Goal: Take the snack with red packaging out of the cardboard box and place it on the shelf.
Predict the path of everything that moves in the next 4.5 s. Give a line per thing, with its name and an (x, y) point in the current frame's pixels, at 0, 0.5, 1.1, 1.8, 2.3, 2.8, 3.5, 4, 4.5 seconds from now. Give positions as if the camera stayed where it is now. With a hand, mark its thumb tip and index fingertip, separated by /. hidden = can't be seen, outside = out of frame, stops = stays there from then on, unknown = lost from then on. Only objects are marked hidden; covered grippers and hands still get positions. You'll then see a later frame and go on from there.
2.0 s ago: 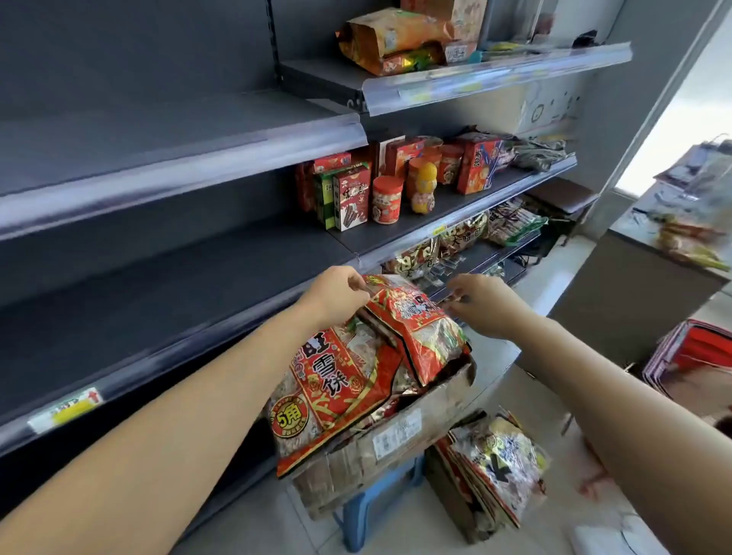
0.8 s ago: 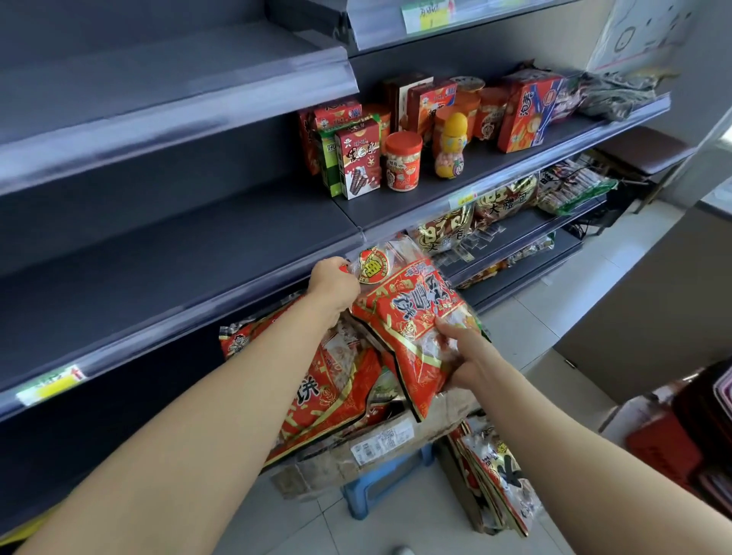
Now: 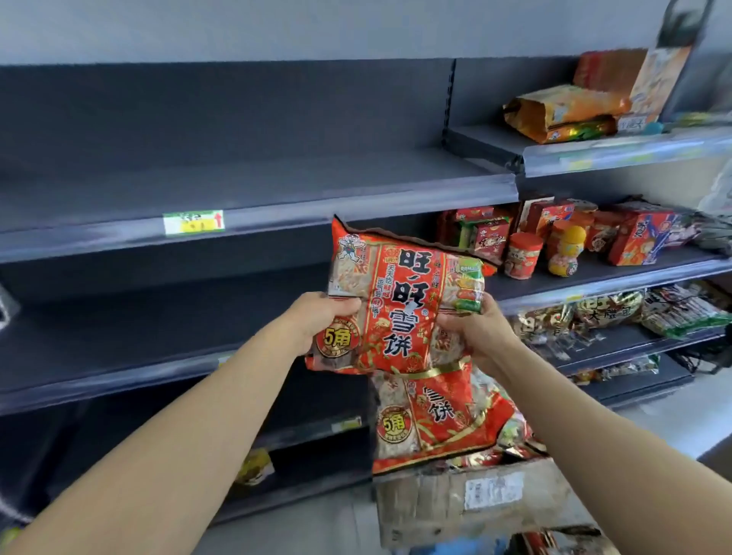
red rice cracker bag: (400, 303) (221, 360) (166, 369) (104, 308) (97, 299) (104, 293) (104, 281) (108, 272) (94, 272)
left hand: (364, 309)/(355, 310) (179, 335)/(171, 354) (117, 363)/(114, 377) (61, 316)/(63, 316) (60, 309)/(59, 307) (67, 306)/(68, 299) (73, 294)/(68, 285) (79, 285)/(72, 278) (71, 291)/(66, 283)
right hand: (435, 321)/(451, 297) (259, 329)/(268, 331) (216, 359)/(210, 342) (148, 309)/(146, 286) (135, 307)/(127, 280) (133, 305)/(144, 276) (119, 299)/(138, 264) (123, 290)/(147, 256) (126, 293)/(131, 272)

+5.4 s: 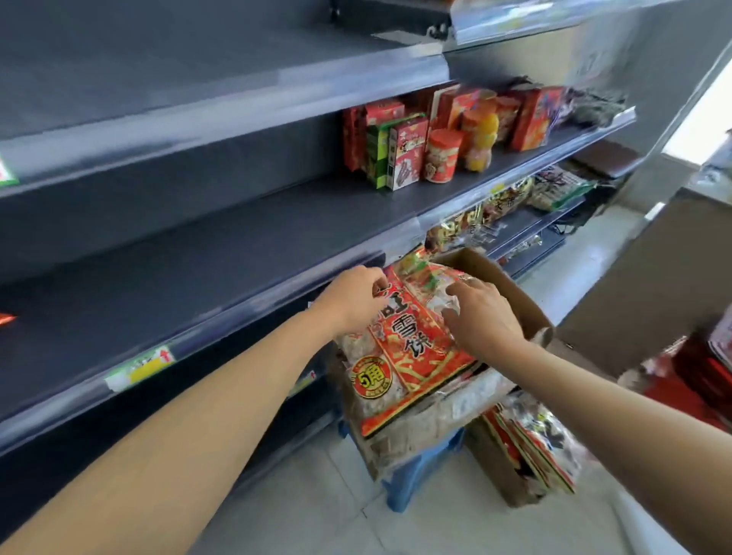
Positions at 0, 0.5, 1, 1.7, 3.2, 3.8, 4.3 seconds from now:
red rice cracker bag: (406, 338) (398, 335) (399, 333) (248, 273) (103, 225) (98, 231) (77, 232)
left hand: (386, 296)/(384, 287) (378, 331)/(346, 321) (375, 327)/(365, 333) (194, 324)/(162, 295) (30, 267)/outside (32, 272)/(9, 250) (243, 285)/(253, 271)
right hand: (445, 306)/(448, 285) (424, 303)/(452, 280) (427, 291)/(440, 288) (301, 251)/(297, 244) (117, 246)/(126, 210) (108, 249)/(115, 220) (291, 283)/(289, 267)

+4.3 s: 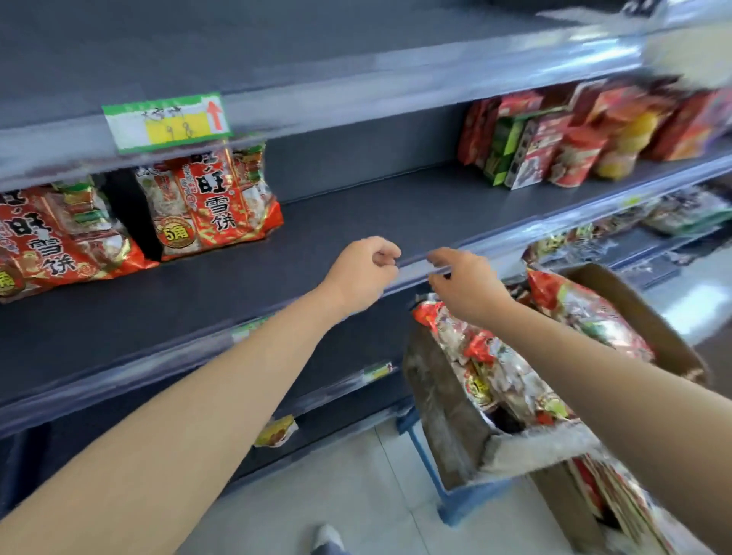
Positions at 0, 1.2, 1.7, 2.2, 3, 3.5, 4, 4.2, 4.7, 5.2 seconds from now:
red rice cracker bag: (589, 315) (607, 325) (616, 317) (560, 324) (553, 333) (555, 348) (549, 346) (542, 345) (489, 257) (356, 180)
left hand: (389, 267)/(397, 254) (630, 327)/(561, 320) (602, 306)/(576, 285) (509, 315)/(484, 312) (534, 316)/(459, 308) (545, 324)/(460, 322) (502, 334)/(435, 314) (525, 346)/(478, 348) (450, 273)/(417, 246) (321, 197)/(290, 181)
right hand: (435, 273)/(429, 256) (664, 352)/(650, 356) (657, 336)/(649, 342) (611, 318)/(617, 331) (604, 344)/(586, 315) (586, 345)/(589, 288) (568, 321)/(597, 325) (560, 318)/(586, 325) (527, 253)/(532, 264) (391, 176)/(402, 172)

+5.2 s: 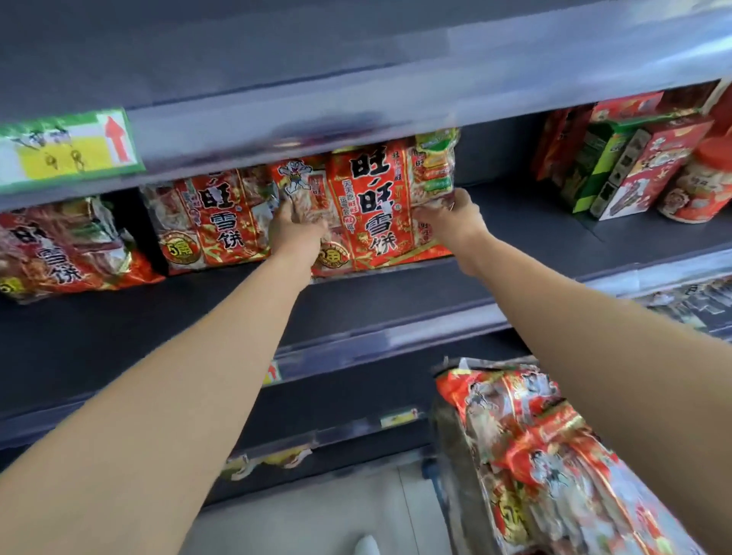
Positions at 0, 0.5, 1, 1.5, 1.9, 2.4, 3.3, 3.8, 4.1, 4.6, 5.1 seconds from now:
red rice cracker bag: (368, 206) (356, 178) (349, 172) (359, 183) stops
red rice cracker bag: (595, 498) (595, 498) (595, 498) (595, 498) (591, 472) (594, 449) (255, 312) (66, 292) (56, 284) (84, 262) (87, 256)
left hand: (324, 223)/(292, 201) (315, 205)/(306, 184) (314, 204)/(297, 185) (516, 352)/(521, 345) (553, 459)/(492, 403) (552, 439)/(507, 423) (141, 366)/(129, 346) outside outside outside outside
right hand: (410, 205)/(433, 195) (391, 186)/(416, 174) (390, 201)/(405, 181) (575, 332)/(572, 309) (647, 460)/(668, 421) (654, 442)/(659, 444) (264, 329)/(315, 290) (46, 305)/(129, 261) (18, 299)/(83, 264) (67, 280)/(104, 243) (79, 284)/(107, 249)

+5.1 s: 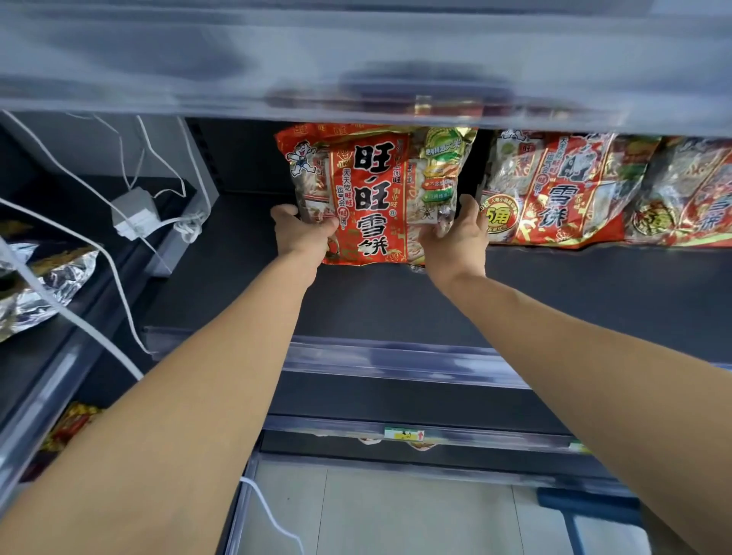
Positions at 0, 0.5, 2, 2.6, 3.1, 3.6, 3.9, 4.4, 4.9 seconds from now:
red rice cracker bag: (372, 195) (353, 206) stops
red rice cracker bag: hidden hidden outside outside outside outside (643, 232) (608, 219) (602, 217)
left hand: (336, 220)/(305, 213) (430, 265)/(418, 252) outside outside outside (681, 283)/(636, 258) (561, 236)/(531, 209) (541, 234)/(512, 200) (551, 253)/(497, 207)
right hand: (430, 228)/(458, 197) (510, 279)/(503, 252) outside outside outside outside (708, 259)/(705, 238) (648, 253)/(660, 225) (640, 259)/(655, 230)

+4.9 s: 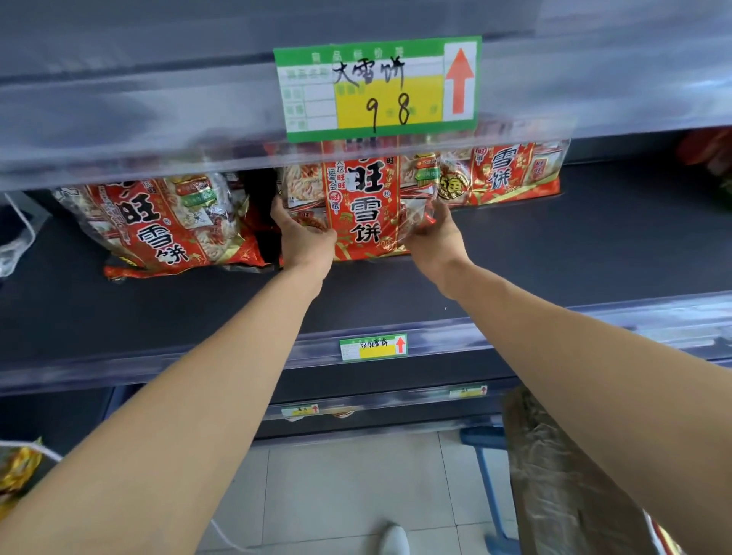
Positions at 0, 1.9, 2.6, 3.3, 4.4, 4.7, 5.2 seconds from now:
red rice cracker bag: hidden (718, 503) outside outside (621, 213) (586, 213) (565, 195)
left hand: (329, 236)/(274, 199) (681, 479)/(683, 481) outside outside/(660, 326) (525, 250)/(498, 221) (501, 250)/(484, 228) (490, 222)/(461, 196)
right hand: (407, 230)/(429, 198) outside outside outside (684, 186)/(693, 190) (626, 210)/(641, 197) (621, 209)/(633, 172)

